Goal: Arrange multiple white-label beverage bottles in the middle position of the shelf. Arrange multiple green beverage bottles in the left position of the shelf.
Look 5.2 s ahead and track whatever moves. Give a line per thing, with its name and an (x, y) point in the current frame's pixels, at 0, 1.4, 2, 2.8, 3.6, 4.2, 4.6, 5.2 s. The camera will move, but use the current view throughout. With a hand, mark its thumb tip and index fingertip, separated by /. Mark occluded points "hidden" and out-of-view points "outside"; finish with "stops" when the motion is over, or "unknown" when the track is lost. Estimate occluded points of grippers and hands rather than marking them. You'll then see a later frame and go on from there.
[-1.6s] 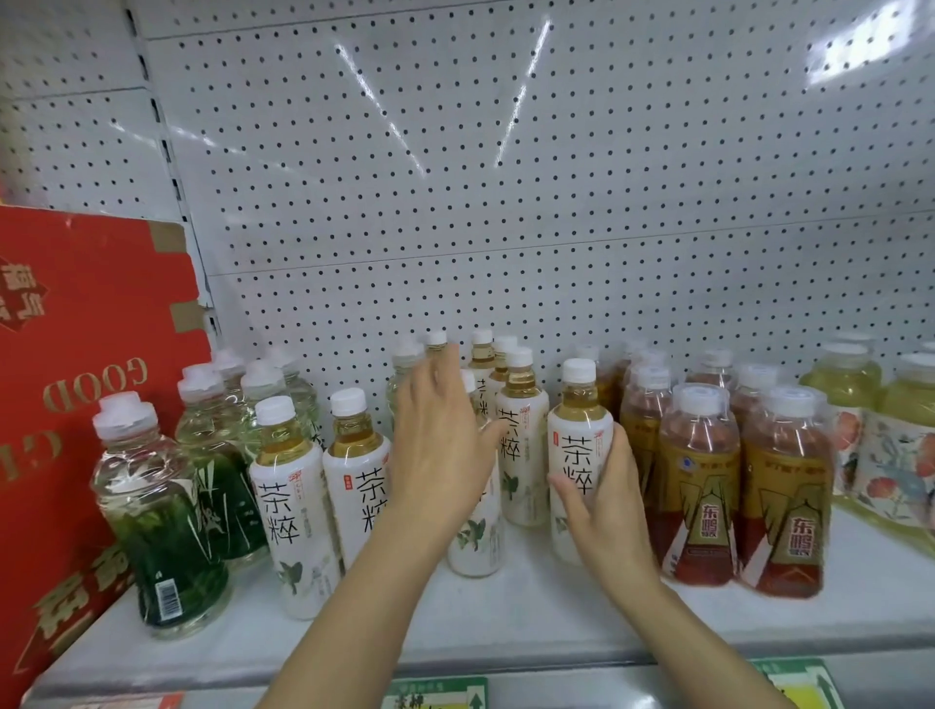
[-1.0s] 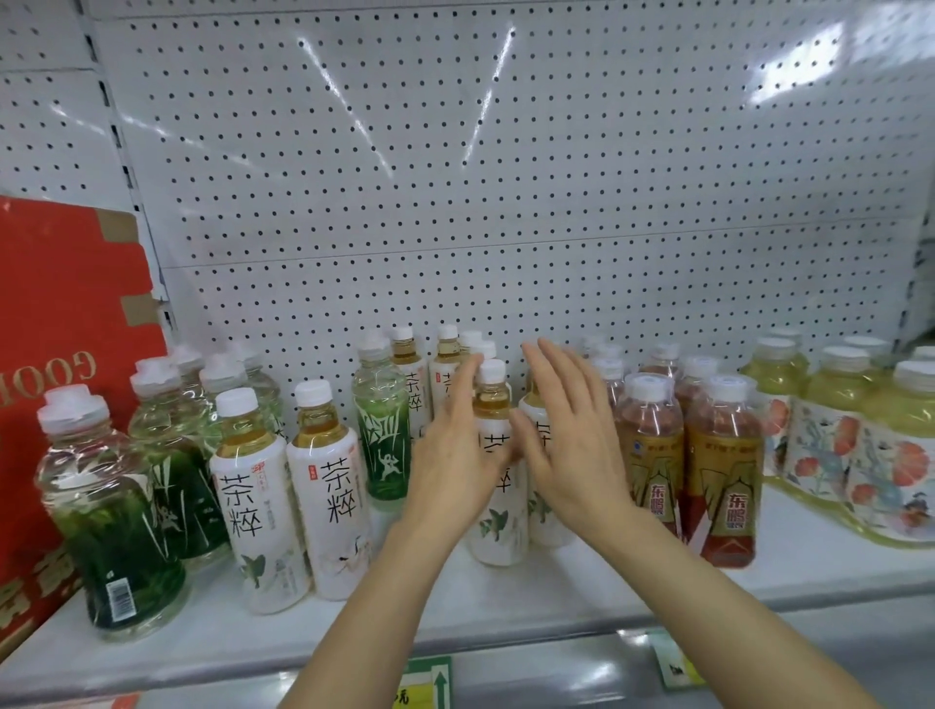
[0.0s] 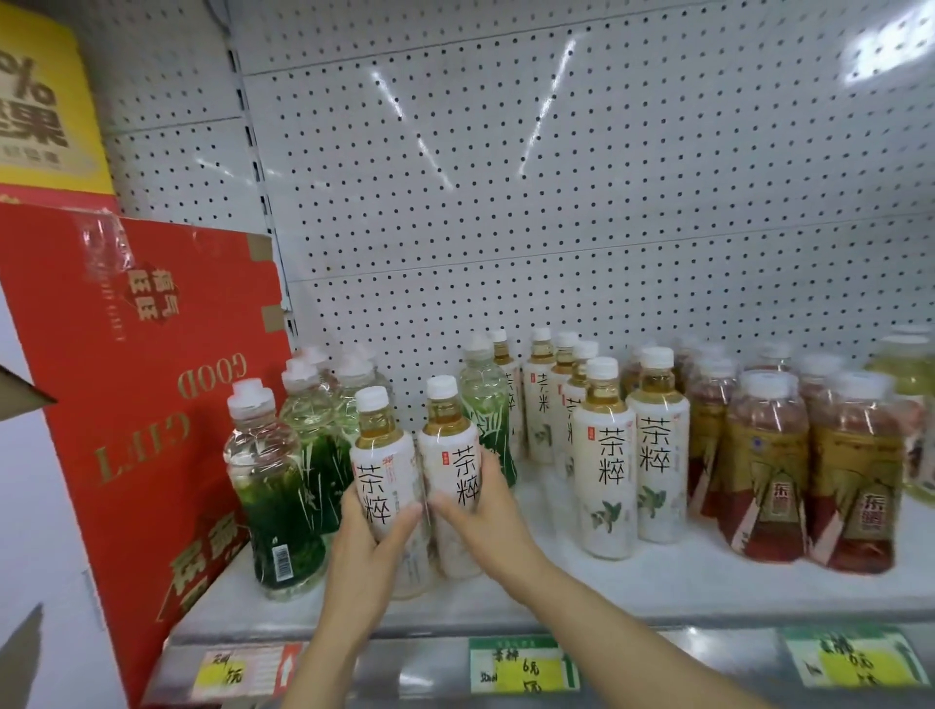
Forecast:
white-label tea bottle with leaf print: (387, 494) (551, 453) stops
white-label tea bottle with flower print: (453, 479) (685, 468) (690, 480) stops
green sports drink bottle: (485, 414) (487, 418) (461, 461) (503, 428) stops
green sports drink bottle: (361, 439) (361, 439) (361, 439) (361, 439) (370, 448) (453, 466) (427, 460) (375, 446)
left hand: (420, 504)/(386, 475) (517, 390)/(457, 370) (481, 427)/(416, 402) (533, 412)/(490, 386) (328, 543)/(309, 484) (368, 370)/(364, 330) (376, 371)/(363, 350) (369, 320)/(363, 330)
right hand: (424, 498)/(453, 440) (662, 547)/(699, 460) (669, 554)/(711, 489) (519, 529)/(537, 466) (343, 470)/(390, 443) (422, 491)/(462, 452) (399, 486)/(439, 444) (341, 470)/(390, 436)

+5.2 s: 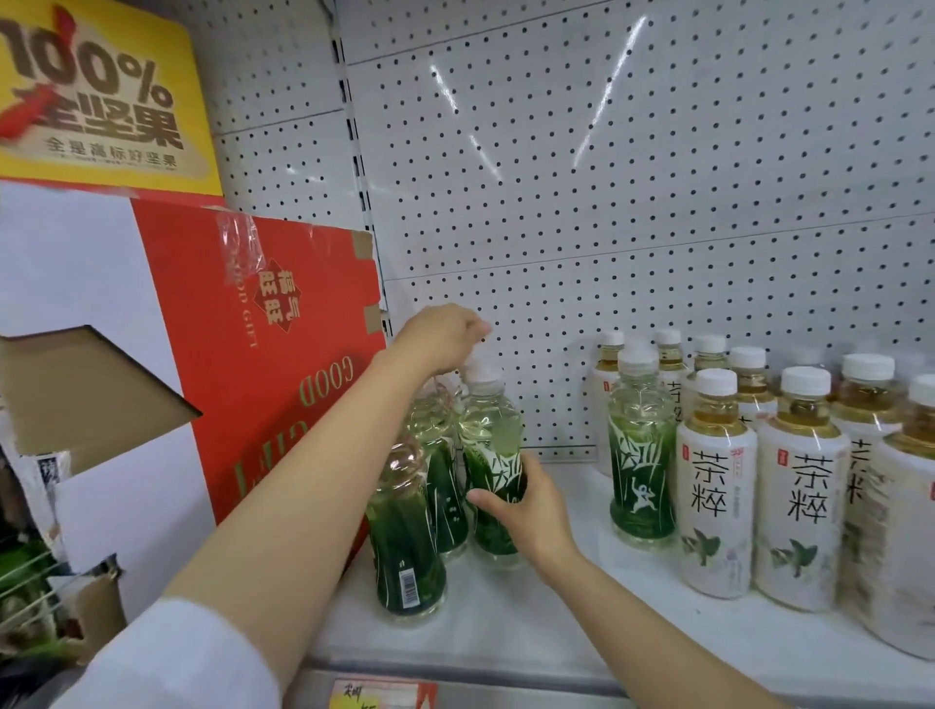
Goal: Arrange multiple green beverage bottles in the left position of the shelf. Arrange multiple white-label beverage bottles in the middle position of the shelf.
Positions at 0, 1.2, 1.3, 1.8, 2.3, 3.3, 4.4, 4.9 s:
white-label tea bottle with leaf print: (714, 485) (714, 485) (714, 485) (714, 485) (714, 485) (714, 485) (719, 484) (628, 430)
green sports drink bottle: (402, 519) (400, 496) (400, 496) (409, 489) (408, 492) (411, 490) (420, 499) (420, 499)
green sports drink bottle: (641, 446) (497, 504) (493, 505) (479, 494) (470, 499) (453, 511) (552, 494) (552, 494)
left hand: (489, 323)/(477, 332) (441, 550)/(373, 513) (440, 553)/(375, 513) (445, 562)/(385, 518) (441, 558)/(384, 515) (437, 555)/(391, 491) (772, 476)/(734, 402) (654, 417)/(628, 375)
right hand: (459, 486)/(502, 448) (447, 409)/(496, 370) (453, 438)/(507, 381) (476, 588)/(486, 515) (460, 583)/(494, 521) (454, 555)/(486, 480) (826, 458)/(813, 428) (771, 394)/(784, 359)

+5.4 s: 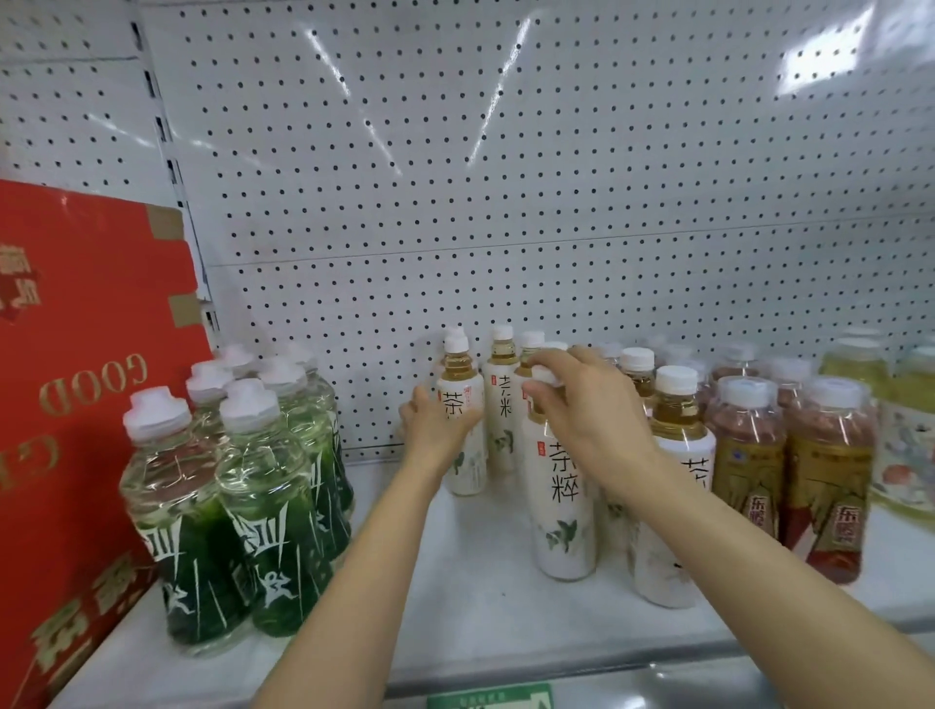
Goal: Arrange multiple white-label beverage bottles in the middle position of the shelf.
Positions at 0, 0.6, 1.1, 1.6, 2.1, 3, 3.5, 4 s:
white-label tea bottle with flower print: (673, 490) (668, 500) (613, 509) (446, 476) (450, 470) (468, 480) stops
white-label tea bottle with leaf print: (560, 475) (455, 447) (463, 430) stops
white-label tea bottle with leaf print: (633, 449) (633, 449) (633, 449) (633, 449) (633, 449) (633, 449) (619, 444) (568, 481)
white-label tea bottle with leaf print: (551, 429) (551, 429) (551, 429) (553, 436) (531, 440) (540, 434) stops
white-label tea bottle with leaf print: (532, 406) (532, 406) (532, 406) (532, 406) (532, 406) (543, 401) (507, 412) (512, 402)
left hand: (479, 413)/(431, 381) (480, 444)/(446, 418) (572, 474)/(493, 409) (490, 474)/(418, 421) (486, 478)/(422, 417) (546, 330)/(540, 317) (508, 353)/(508, 352) (459, 400)/(422, 372)
right hand: (526, 370)/(530, 346) (649, 369)/(668, 337) (599, 384)/(593, 374) (525, 430)/(579, 368) (508, 428)/(552, 379) (602, 480)/(630, 417) (591, 490)/(648, 429) (537, 537)/(566, 471)

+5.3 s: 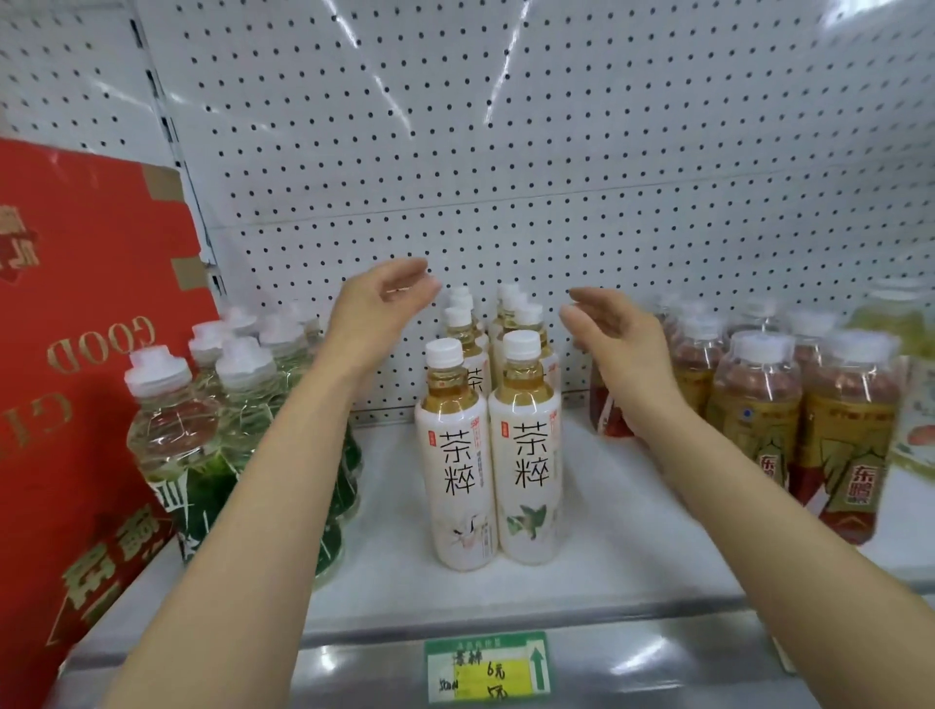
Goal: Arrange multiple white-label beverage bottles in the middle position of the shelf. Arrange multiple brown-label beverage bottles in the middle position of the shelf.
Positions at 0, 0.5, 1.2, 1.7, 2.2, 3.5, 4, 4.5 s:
white-label tea bottle with leaf print: (466, 355) (466, 355) (462, 360) (447, 381) stops
white-label tea bottle with leaf print: (466, 387) (449, 406) stops
white-label tea bottle with leaf print: (532, 384) (509, 396) (509, 407) stops
white-label tea bottle with leaf print: (516, 363) (516, 363) (508, 366) (499, 380) stops
white-label tea bottle with leaf print: (508, 346) (508, 346) (508, 346) (508, 346) (497, 350) (492, 360) stops
white-label tea bottle: (462, 348) (462, 348) (462, 348) (462, 348) (454, 353) (442, 362) stops
left hand: (439, 284)/(428, 262) (452, 335)/(466, 329) (470, 306)/(470, 302) (474, 262)/(454, 270) (459, 306)/(455, 303) (477, 479)/(438, 422) (613, 452)/(561, 398) (803, 445)/(691, 396)
right hand: (565, 311)/(568, 291) (512, 340)/(497, 326) (502, 305)/(501, 324) (530, 269)/(532, 275) (496, 315)/(491, 320) (501, 496)/(530, 426) (769, 480)/(786, 434) (822, 463)/(871, 381)

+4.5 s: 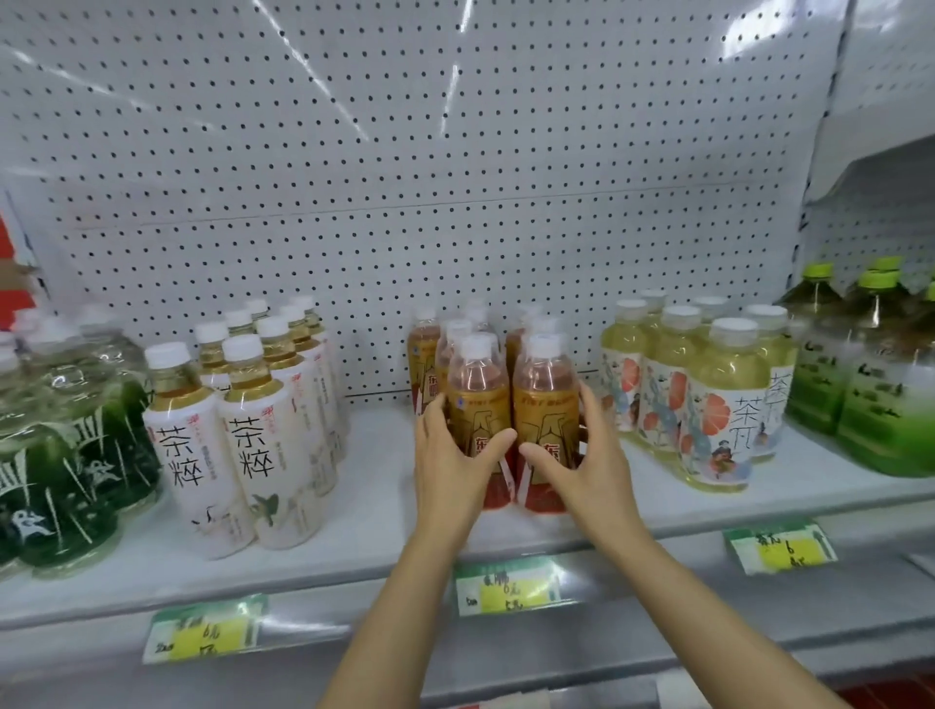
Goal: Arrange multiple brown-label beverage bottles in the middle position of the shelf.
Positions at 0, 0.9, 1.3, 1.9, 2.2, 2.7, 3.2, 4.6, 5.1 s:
brown-label energy drink bottle: (479, 422) (465, 442) (465, 445) (465, 445) (465, 445) (465, 445) (465, 445) (464, 445) (459, 451)
brown-label energy drink bottle: (546, 422) (535, 432) (536, 436) (536, 436) (536, 436) (536, 436) (536, 436) (537, 434) (531, 440)
brown-label energy drink bottle: (539, 395) (539, 395) (539, 388) (516, 401) stops
brown-label energy drink bottle: (474, 370) (474, 370) (474, 370) (474, 370) (469, 362) (442, 384) stops
brown-label energy drink bottle: (528, 365) (528, 365) (528, 365) (528, 365) (521, 368) (492, 376) stops
left hand: (514, 428)/(448, 388) (473, 424)/(444, 398) (469, 322)/(461, 309) (452, 284)/(454, 289) (488, 312)/(479, 303) (458, 322)/(453, 310) (434, 307)/(435, 314) (486, 481)/(441, 411) (487, 475)/(439, 420)
right hand: (519, 443)/(569, 374) (535, 437)/(553, 386) (534, 326)/(541, 353) (559, 291)/(551, 295) (520, 300)/(514, 309) (491, 310)/(484, 318) (470, 302)/(468, 297) (564, 449)/(559, 400) (547, 486)/(555, 417)

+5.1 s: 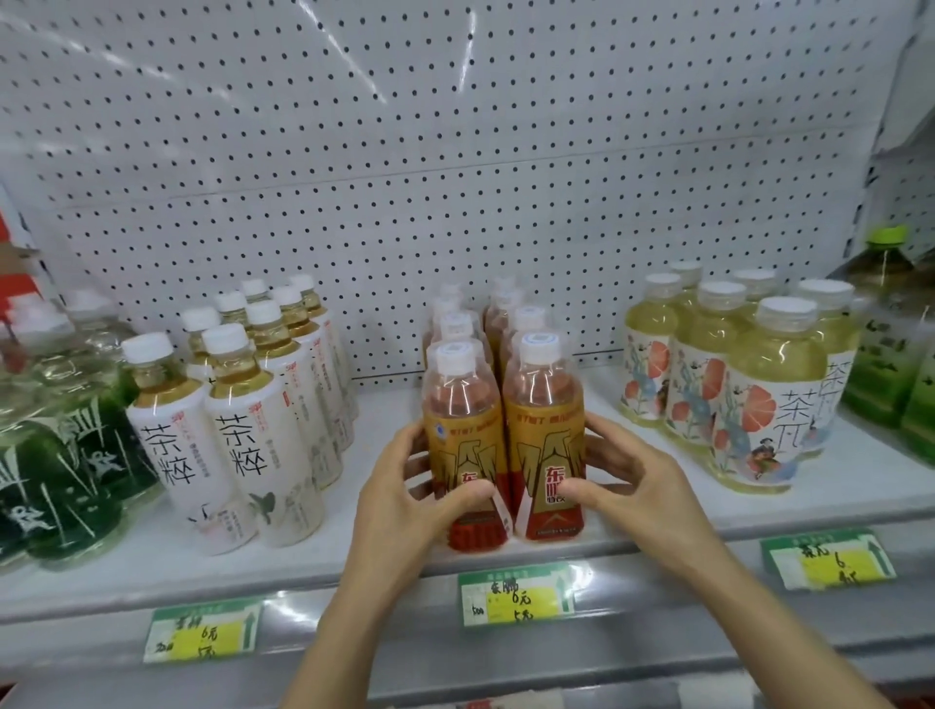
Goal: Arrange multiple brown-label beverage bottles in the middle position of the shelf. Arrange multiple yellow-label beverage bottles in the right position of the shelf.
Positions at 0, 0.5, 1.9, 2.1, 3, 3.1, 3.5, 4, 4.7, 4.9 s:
yellow grapefruit tea bottle: (770, 396) (770, 396) (770, 396) (770, 396) (770, 396) (770, 396) (770, 396) (770, 396) (740, 411) (744, 412)
yellow grapefruit tea bottle: (817, 368) (817, 368) (817, 368) (817, 368) (817, 368) (817, 368) (817, 368) (817, 368) (790, 371) (806, 385)
left hand: (493, 480)/(443, 414) (467, 326)/(466, 306) (413, 276)/(447, 282) (418, 273)/(441, 276) (496, 501)/(452, 414) (487, 501)/(448, 418) (492, 510)/(454, 435) (699, 441)/(660, 394) (790, 417)/(691, 378) (780, 441)/(714, 386)
right hand: (561, 491)/(571, 413) (543, 342)/(532, 319) (539, 262)/(514, 285) (536, 258)/(509, 286) (531, 495)/(574, 405) (533, 494)/(576, 405) (546, 500)/(570, 426) (849, 482)/(838, 452) (770, 417)/(777, 364) (799, 441)/(785, 380)

